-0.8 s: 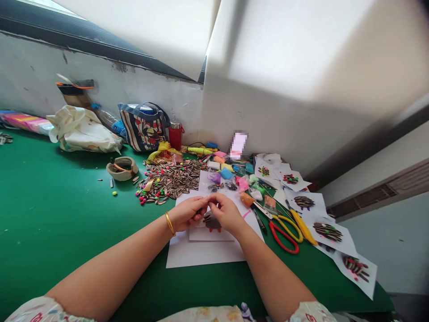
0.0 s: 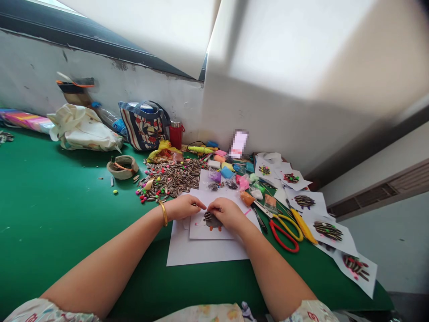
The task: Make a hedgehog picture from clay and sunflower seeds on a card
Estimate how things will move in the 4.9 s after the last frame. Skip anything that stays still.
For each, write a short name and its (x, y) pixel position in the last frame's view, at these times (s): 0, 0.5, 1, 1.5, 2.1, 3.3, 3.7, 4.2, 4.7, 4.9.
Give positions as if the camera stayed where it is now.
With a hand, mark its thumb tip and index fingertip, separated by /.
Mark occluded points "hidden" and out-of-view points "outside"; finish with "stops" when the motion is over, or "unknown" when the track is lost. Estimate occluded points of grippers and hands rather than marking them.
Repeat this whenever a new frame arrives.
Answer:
left hand: (199, 211)/(206, 211) (196, 214)/(206, 213) (197, 217)/(207, 217) (207, 201)/(209, 205) (209, 193)/(206, 209) (201, 209)/(209, 210) (201, 212)/(209, 212) (201, 212)/(209, 212) (205, 201)/(207, 202) (206, 194)/(207, 199)
right hand: (213, 211)/(208, 215) (214, 211)/(208, 214) (215, 211)/(207, 215) (215, 206)/(210, 205) (207, 205)/(203, 207) (214, 209)/(209, 211) (216, 209)/(209, 211) (215, 209)/(209, 211) (225, 204)/(223, 202) (225, 207)/(225, 206)

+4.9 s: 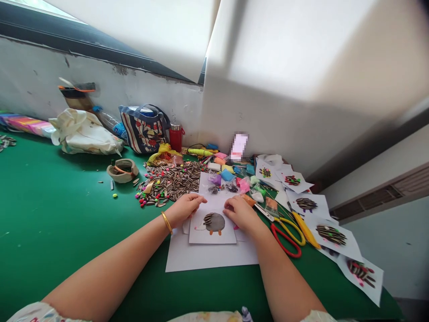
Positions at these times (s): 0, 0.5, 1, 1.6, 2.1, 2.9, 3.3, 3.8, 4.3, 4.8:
handful of sunflower seeds: hidden hidden (194, 207) (200, 217) hidden hidden hidden hidden hidden hidden
single sunflower seed: hidden hidden hidden hidden (210, 207) (219, 208) (219, 208) (219, 207) (213, 217) (210, 225)
left hand: (206, 198)/(207, 203) (206, 196)/(207, 202) (199, 190)/(208, 202) (209, 197)/(208, 217) (211, 203)/(204, 208) (197, 211)/(198, 209) (198, 210)/(196, 211) (202, 203)/(199, 207) (203, 212)/(207, 209) (203, 212)/(206, 209)
right hand: (225, 211)/(225, 209) (226, 213)/(225, 213) (223, 206)/(221, 206) (209, 208)/(206, 207) (211, 211)/(207, 208) (224, 208)/(221, 209) (224, 208)/(221, 209) (224, 207)/(220, 207) (221, 216)/(215, 217) (214, 226)/(211, 230)

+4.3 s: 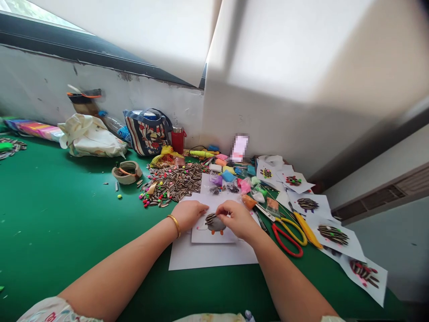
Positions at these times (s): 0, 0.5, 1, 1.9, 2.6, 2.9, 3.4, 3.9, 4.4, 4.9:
single sunflower seed: (214, 216) (212, 225) (211, 224) hidden hidden hidden hidden hidden hidden hidden
left hand: (204, 212)/(209, 209) (204, 212)/(208, 209) (205, 212)/(208, 209) (204, 208)/(206, 208) (218, 207)/(223, 203) (220, 208)/(214, 213) (206, 207)/(208, 209) (204, 211)/(210, 211) stops
right hand: (222, 216)/(216, 216) (216, 225)/(212, 230) (215, 227)/(212, 230) (219, 221)/(219, 220) (217, 213)/(215, 214) (219, 210)/(218, 211) (222, 210)/(217, 206) (220, 210)/(213, 211) stops

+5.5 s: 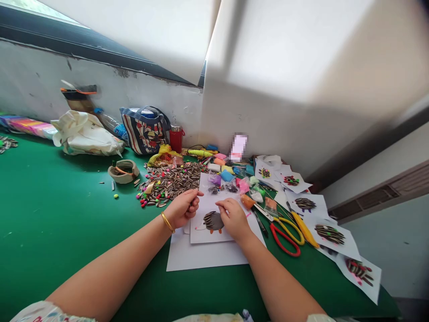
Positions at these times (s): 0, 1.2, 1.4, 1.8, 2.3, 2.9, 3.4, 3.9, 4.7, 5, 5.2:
single sunflower seed: hidden (217, 207) (216, 209) (215, 214) (212, 215) hidden hidden hidden hidden hidden hidden
left hand: (198, 191)/(202, 195) (212, 203)/(210, 207) (213, 203)/(208, 207) (209, 201)/(204, 205) (209, 201)/(204, 205) (209, 202)/(204, 205) (208, 201)/(205, 205) (209, 201)/(205, 205) (207, 198)/(205, 202) (201, 192)/(203, 198) (196, 190)/(201, 195)
right hand: (222, 207)/(215, 205) (220, 205)/(217, 202) (218, 211)/(216, 205) (222, 214)/(217, 216) (217, 215)/(213, 217) (215, 215)/(212, 217) (214, 216)/(212, 218) (215, 215)/(211, 217) (228, 208)/(222, 206) (224, 214)/(220, 206) (224, 213)/(221, 207)

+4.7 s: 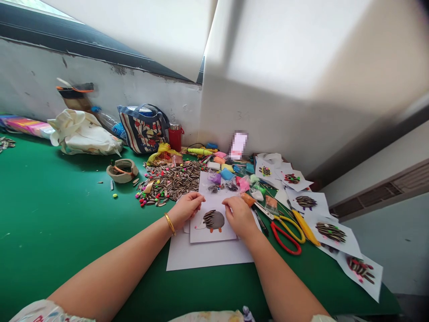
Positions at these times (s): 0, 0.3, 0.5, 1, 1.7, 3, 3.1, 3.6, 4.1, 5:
handful of sunflower seeds: hidden hidden (192, 202) (196, 211) (199, 211) hidden hidden hidden hidden hidden
left hand: (207, 197)/(205, 201) (201, 191)/(202, 197) (196, 189)/(200, 195) (199, 189)/(205, 206) (204, 191)/(205, 209) (202, 208)/(205, 208) (202, 209)/(205, 208) (201, 209)/(206, 208) (203, 213)/(211, 212) (203, 199)/(207, 199)
right hand: (228, 207)/(222, 206) (224, 213)/(220, 205) (225, 212)/(221, 206) (204, 208)/(200, 208) (209, 206)/(207, 208) (220, 212)/(218, 213) (220, 212)/(217, 213) (219, 212)/(218, 213) (218, 212)/(217, 213) (227, 208)/(224, 205)

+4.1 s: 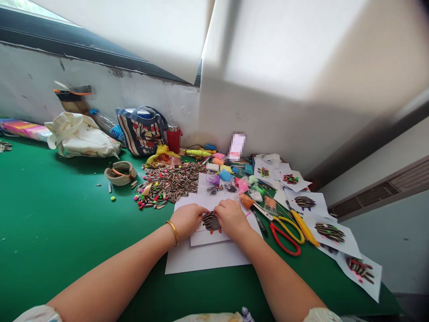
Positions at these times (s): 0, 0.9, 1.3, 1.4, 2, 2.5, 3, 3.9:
single sunflower seed: hidden hidden hidden hidden (206, 201) (215, 214) (212, 215) hidden
left hand: (201, 215)/(210, 213) (201, 201)/(205, 201) (192, 193)/(197, 191) (190, 192)/(197, 191) (192, 194)/(197, 194) (192, 195)/(194, 194) (192, 194)/(194, 195) (192, 192)/(203, 193)
right hand: (217, 214)/(215, 215) (225, 209)/(222, 206) (227, 206)/(223, 202) (226, 203)/(222, 199) (212, 201)/(207, 201) (221, 214)/(216, 216) (217, 215)/(213, 217) (216, 209)/(210, 207)

